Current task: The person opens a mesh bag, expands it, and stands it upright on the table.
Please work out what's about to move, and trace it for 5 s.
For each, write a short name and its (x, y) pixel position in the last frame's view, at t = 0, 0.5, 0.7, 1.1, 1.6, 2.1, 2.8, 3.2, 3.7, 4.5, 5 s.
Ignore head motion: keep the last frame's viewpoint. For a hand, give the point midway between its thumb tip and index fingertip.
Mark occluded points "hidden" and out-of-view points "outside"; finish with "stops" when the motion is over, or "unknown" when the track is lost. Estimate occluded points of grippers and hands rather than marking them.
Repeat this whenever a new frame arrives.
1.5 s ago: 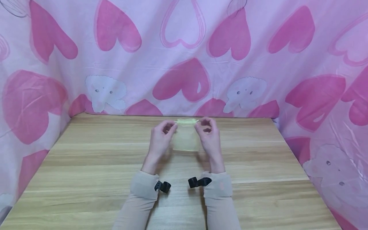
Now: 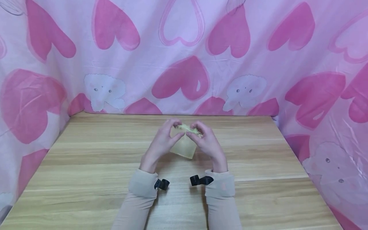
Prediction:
yellow mesh drawstring bag: (186, 142) (186, 140) (187, 142) (184, 143) (183, 141) (183, 141) (184, 136) (183, 125) (184, 124) (185, 128) (183, 129)
left hand: (184, 129) (185, 133) (186, 135) (182, 136) (179, 137) (179, 137) (184, 124) (185, 121) (185, 127) (181, 129) (177, 128)
right hand: (189, 133) (189, 133) (190, 134) (190, 136) (192, 138) (192, 138) (188, 130) (185, 127) (189, 123) stops

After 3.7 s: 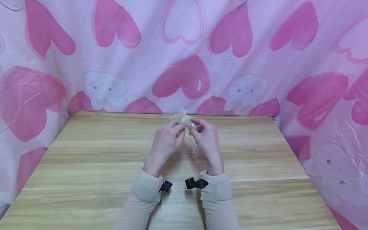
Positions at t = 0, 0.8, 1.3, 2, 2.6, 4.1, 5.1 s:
yellow mesh drawstring bag: (185, 124) (185, 128) (183, 129) (178, 126) (176, 127) (181, 129) (185, 125)
left hand: (186, 127) (181, 129) (178, 127) (171, 122) (169, 120) (170, 120) (176, 125)
right hand: (189, 123) (192, 126) (190, 126) (189, 126) (178, 136) (192, 129) (200, 120)

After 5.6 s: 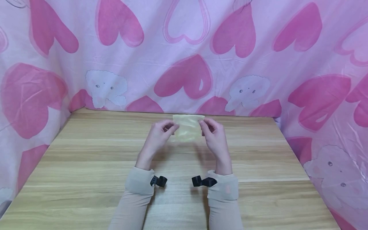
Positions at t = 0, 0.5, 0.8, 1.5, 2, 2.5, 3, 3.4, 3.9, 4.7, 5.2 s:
yellow mesh drawstring bag: (187, 128) (185, 131) (185, 132) (185, 129) (184, 135) (182, 127) (185, 131) (189, 128) (192, 129) (188, 128) (186, 127)
left hand: (179, 126) (177, 123) (176, 122) (180, 122) (182, 127) (183, 126) (188, 131) (193, 133) (190, 132) (185, 126) (183, 127)
right hand: (200, 123) (196, 127) (195, 130) (191, 130) (186, 136) (184, 131) (189, 127) stops

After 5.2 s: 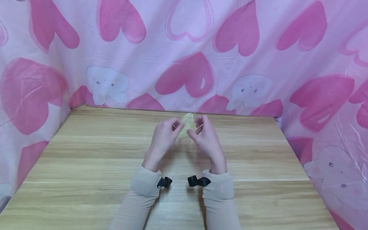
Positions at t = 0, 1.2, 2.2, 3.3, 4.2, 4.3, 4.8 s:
left hand: (184, 125) (185, 131) (179, 126) (176, 125) (178, 122) stops
right hand: (192, 127) (199, 124) (194, 130) (196, 126) (200, 126) (200, 126) (195, 127)

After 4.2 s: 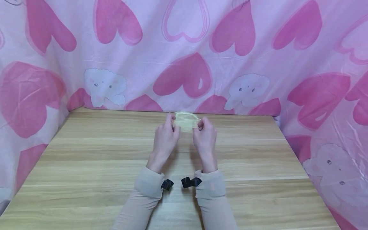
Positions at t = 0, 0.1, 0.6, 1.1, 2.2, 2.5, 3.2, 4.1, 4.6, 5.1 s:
yellow mesh drawstring bag: (186, 122) (186, 123) (185, 124) (189, 127) (185, 133) (184, 131) (188, 133) (186, 130) (188, 124) (187, 123)
left hand: (176, 123) (177, 122) (177, 124) (182, 127) (179, 126) (176, 128) (186, 131) (181, 127) (184, 126) (179, 126)
right hand: (198, 126) (198, 126) (193, 127) (202, 129) (192, 129) (193, 130) (192, 130) (193, 136) stops

